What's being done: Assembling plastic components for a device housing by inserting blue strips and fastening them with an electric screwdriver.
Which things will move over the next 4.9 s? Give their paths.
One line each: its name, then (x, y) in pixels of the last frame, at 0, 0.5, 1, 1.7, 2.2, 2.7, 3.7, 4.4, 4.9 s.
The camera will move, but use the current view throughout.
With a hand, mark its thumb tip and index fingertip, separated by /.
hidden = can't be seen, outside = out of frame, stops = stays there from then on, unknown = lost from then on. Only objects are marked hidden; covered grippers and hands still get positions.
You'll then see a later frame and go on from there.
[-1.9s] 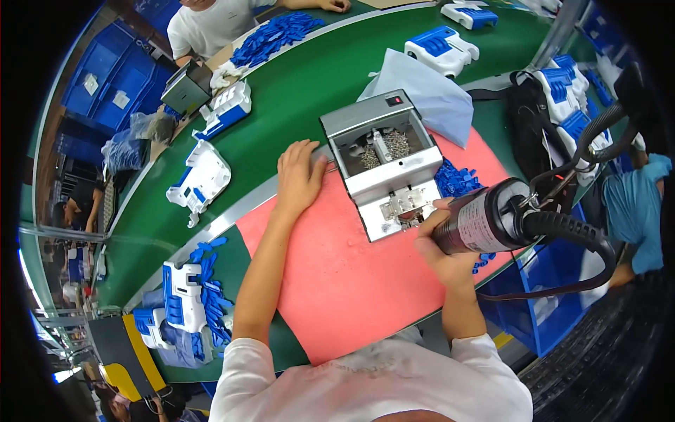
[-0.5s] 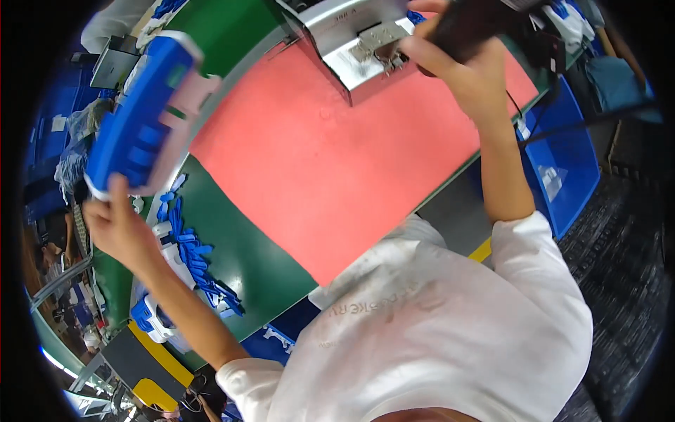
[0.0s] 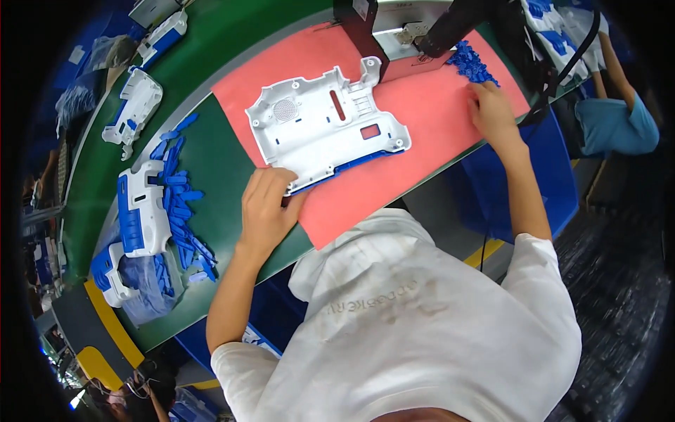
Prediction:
black electric screwdriver: (454, 25) (454, 25) (454, 25) (454, 25) (454, 25) (454, 25) (468, 0) (509, 6) outside
white and blue plastic housing: (325, 127) (305, 119) (307, 130) (321, 101) stops
blue plastic strip: hidden hidden hidden hidden (210, 193) (261, 144) (289, 146) (309, 122) (313, 120)
left hand: (300, 192)/(291, 179) (279, 151)/(234, 116) (245, 98)/(246, 65) (203, 203)/(202, 192) (210, 195)/(205, 192) (251, 132)/(243, 126) (295, 184)/(290, 153) (315, 159)/(310, 129) (318, 159)/(314, 129)
right hand: (473, 101)/(470, 83) (464, 78)/(461, 66) (459, 80)/(454, 72) (294, 143)/(293, 140) (286, 139)/(281, 134) (259, 127)/(247, 111) (427, 8)/outside outside (337, 5)/outside

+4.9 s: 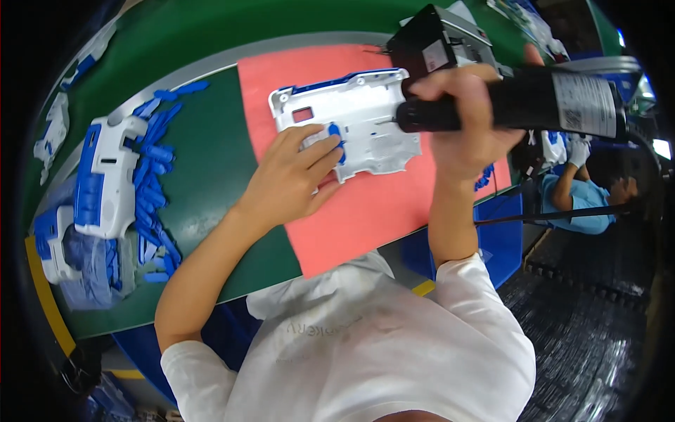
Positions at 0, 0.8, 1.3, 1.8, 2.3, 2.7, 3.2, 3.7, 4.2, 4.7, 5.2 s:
black electric screwdriver: (512, 103) (428, 72) (500, 103) (546, 109) (471, 105) (452, 96) (451, 114) (572, 156) (543, 132) (450, 86) (434, 109)
left hand: (326, 183)/(336, 152) (336, 183)/(336, 156) (329, 181)/(338, 152) (322, 183)/(329, 152) (331, 178)/(344, 128) (332, 177)/(348, 136) (332, 181)/(343, 138) (327, 183)/(341, 148) (332, 186)/(338, 138) (338, 185)/(339, 138) (331, 181)/(334, 142)
right hand: (469, 75)/(500, 57) (352, 62)/(368, 75) (466, 78)/(477, 70) (516, 89)/(545, 80) (416, 89)/(432, 90) (388, 90)/(434, 37) (373, 108)/(417, 66) (561, 122)/(589, 120) (517, 108)/(548, 91) (373, 88)/(420, 38) (355, 105)/(402, 57)

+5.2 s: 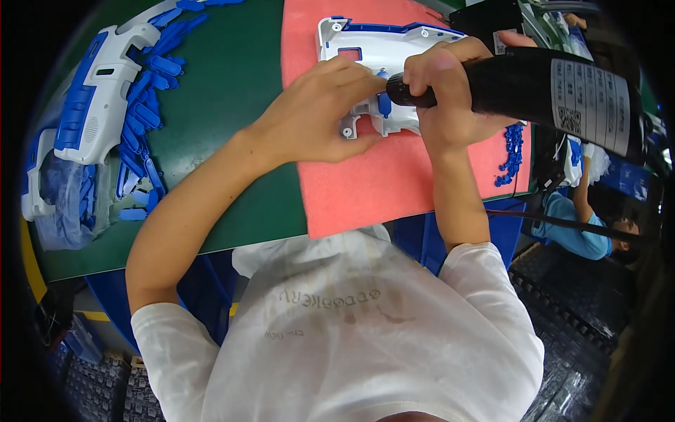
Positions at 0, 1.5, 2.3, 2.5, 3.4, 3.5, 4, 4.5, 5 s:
black electric screwdriver: (517, 93) (534, 105) (517, 139) (512, 139) (546, 100) stops
white and blue plastic housing: (385, 72) (385, 72) (385, 72) (385, 72) outside outside hidden hidden hidden
white and blue plastic housing: (100, 93) (100, 93) (100, 93) (100, 93) (100, 93) (100, 93) (106, 93) (89, 63) (369, 81)
blue plastic strip: (383, 97) (401, 88) (391, 91) (399, 95) outside outside hidden hidden hidden
small blue plastic button: hidden hidden hidden hidden hidden hidden hidden (512, 147) (403, 130)
left hand: (369, 133)/(384, 91) (375, 137)/(398, 109) (369, 136)/(391, 96) (370, 137)/(384, 106) outside outside unknown
right hand: (440, 55)/(506, 29) (464, 76)/(525, 44) (429, 104)/(479, 77) (438, 99)/(497, 77) (468, 123)/(498, 103) (482, 136)/(505, 117) (507, 129)/(516, 121) (505, 135)/(509, 129) (419, 133)/(418, 123)

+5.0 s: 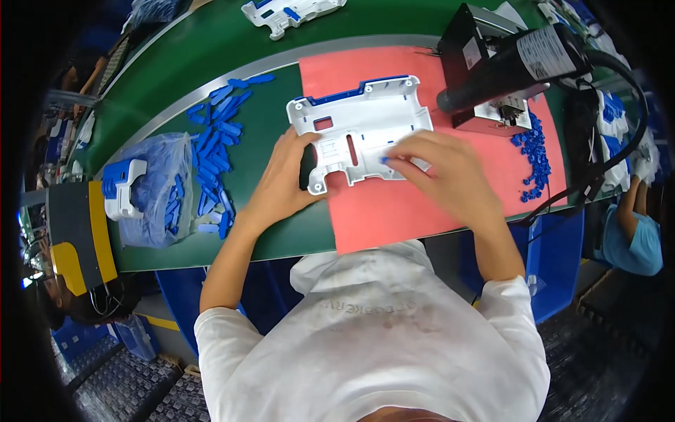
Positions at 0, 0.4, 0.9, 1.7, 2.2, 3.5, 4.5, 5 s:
black electric screwdriver: (508, 70) (508, 70) (508, 70) (508, 70) (508, 70) (585, 116) (457, 48) (443, 42)
white and blue plastic housing: (361, 129) (396, 111) stops
blue plastic strip: hidden hidden (227, 130) (354, 145) (355, 152) (383, 128) (389, 126) (389, 127)
small blue plastic button: (385, 160) (359, 151) (359, 159) (359, 159) hidden hidden hidden hidden
left hand: (327, 189)/(313, 138) (237, 147)/(239, 121) (223, 140)/(218, 128) (337, 183)/(335, 153) (343, 196)/(354, 169) (368, 158)/(384, 137) (380, 161)/(387, 140) (379, 159)/(391, 139)
right hand: (405, 160)/(400, 152) (366, 146)/(359, 141) (351, 137)/(343, 123) (354, 148)/(345, 131) (354, 148)/(351, 132) (541, 88)/(581, 76) (387, 61)/(418, 15) (380, 58)/(405, 28)

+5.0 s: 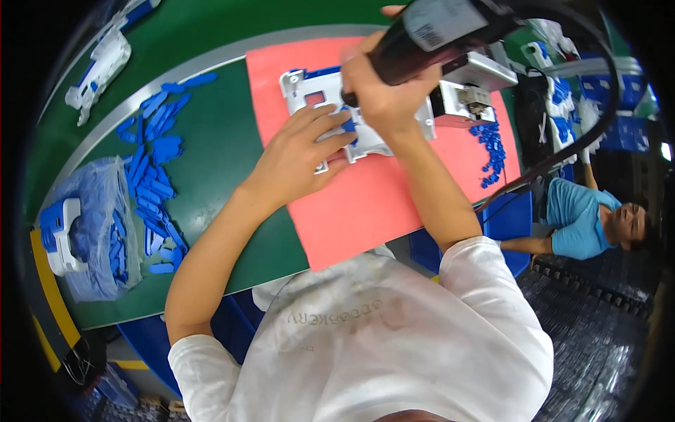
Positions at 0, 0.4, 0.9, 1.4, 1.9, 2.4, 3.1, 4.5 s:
black electric screwdriver: (422, 37) (567, 118) (525, 112) (463, 75) (462, 94) (569, 122) (455, 60) (554, 104)
left hand: (339, 162)/(351, 139) (329, 162)/(344, 138) (331, 160)/(347, 137) (336, 162)/(346, 139) (337, 162)/(348, 139) (329, 162)/(345, 137) (337, 161)/(349, 115) (336, 166)/(344, 130)
right hand: (350, 51)/(386, 19) (542, 86)/(568, 89) (459, 80)/(522, 51) (377, 75)/(431, 35) (372, 85)/(414, 56) (543, 92)/(568, 92) (373, 68)/(413, 37) (523, 81)/(556, 73)

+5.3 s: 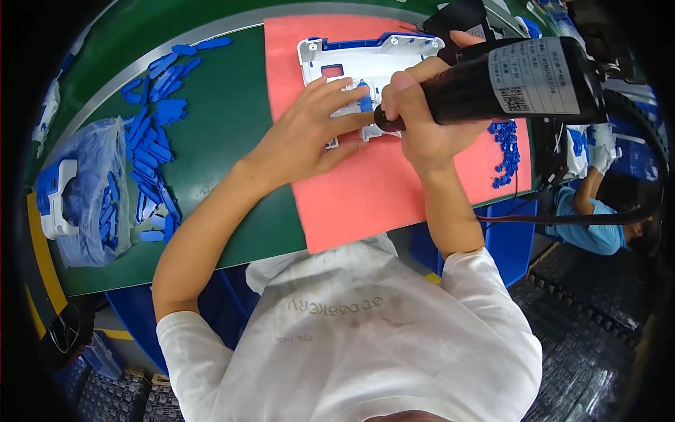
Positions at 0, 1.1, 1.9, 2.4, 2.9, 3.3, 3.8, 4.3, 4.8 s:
black electric screwdriver: (494, 87) (596, 197) (550, 77) stops
white and blue plastic housing: (367, 84) (318, 38) (115, 35) stops
white and blue plastic housing: outside outside outside outside (336, 98) (326, 103) (336, 110) (336, 118) (336, 118)
blue plastic strip: hidden hidden hidden hidden hidden hidden (175, 59) (323, 113) (326, 135)
small blue plastic button: hidden hidden hidden (503, 131) (399, 143) (333, 139) (336, 158) (336, 158) hidden
left hand: (353, 143)/(369, 119) (270, 32)/(273, 48) outside outside (283, 132)/(275, 96) (186, 73)/(188, 56) (192, 50)/(190, 43) (308, 101)/(342, 91) (309, 186)/(323, 149)
right hand: (395, 74)/(451, 33) (577, 166)/(593, 142) (504, 143)/(523, 129) (486, 134)/(489, 127) (394, 143)/(389, 128) (335, 118)/(328, 117) (381, 171)/(371, 151) (343, 91)/(329, 66) (325, 120)/(321, 110)

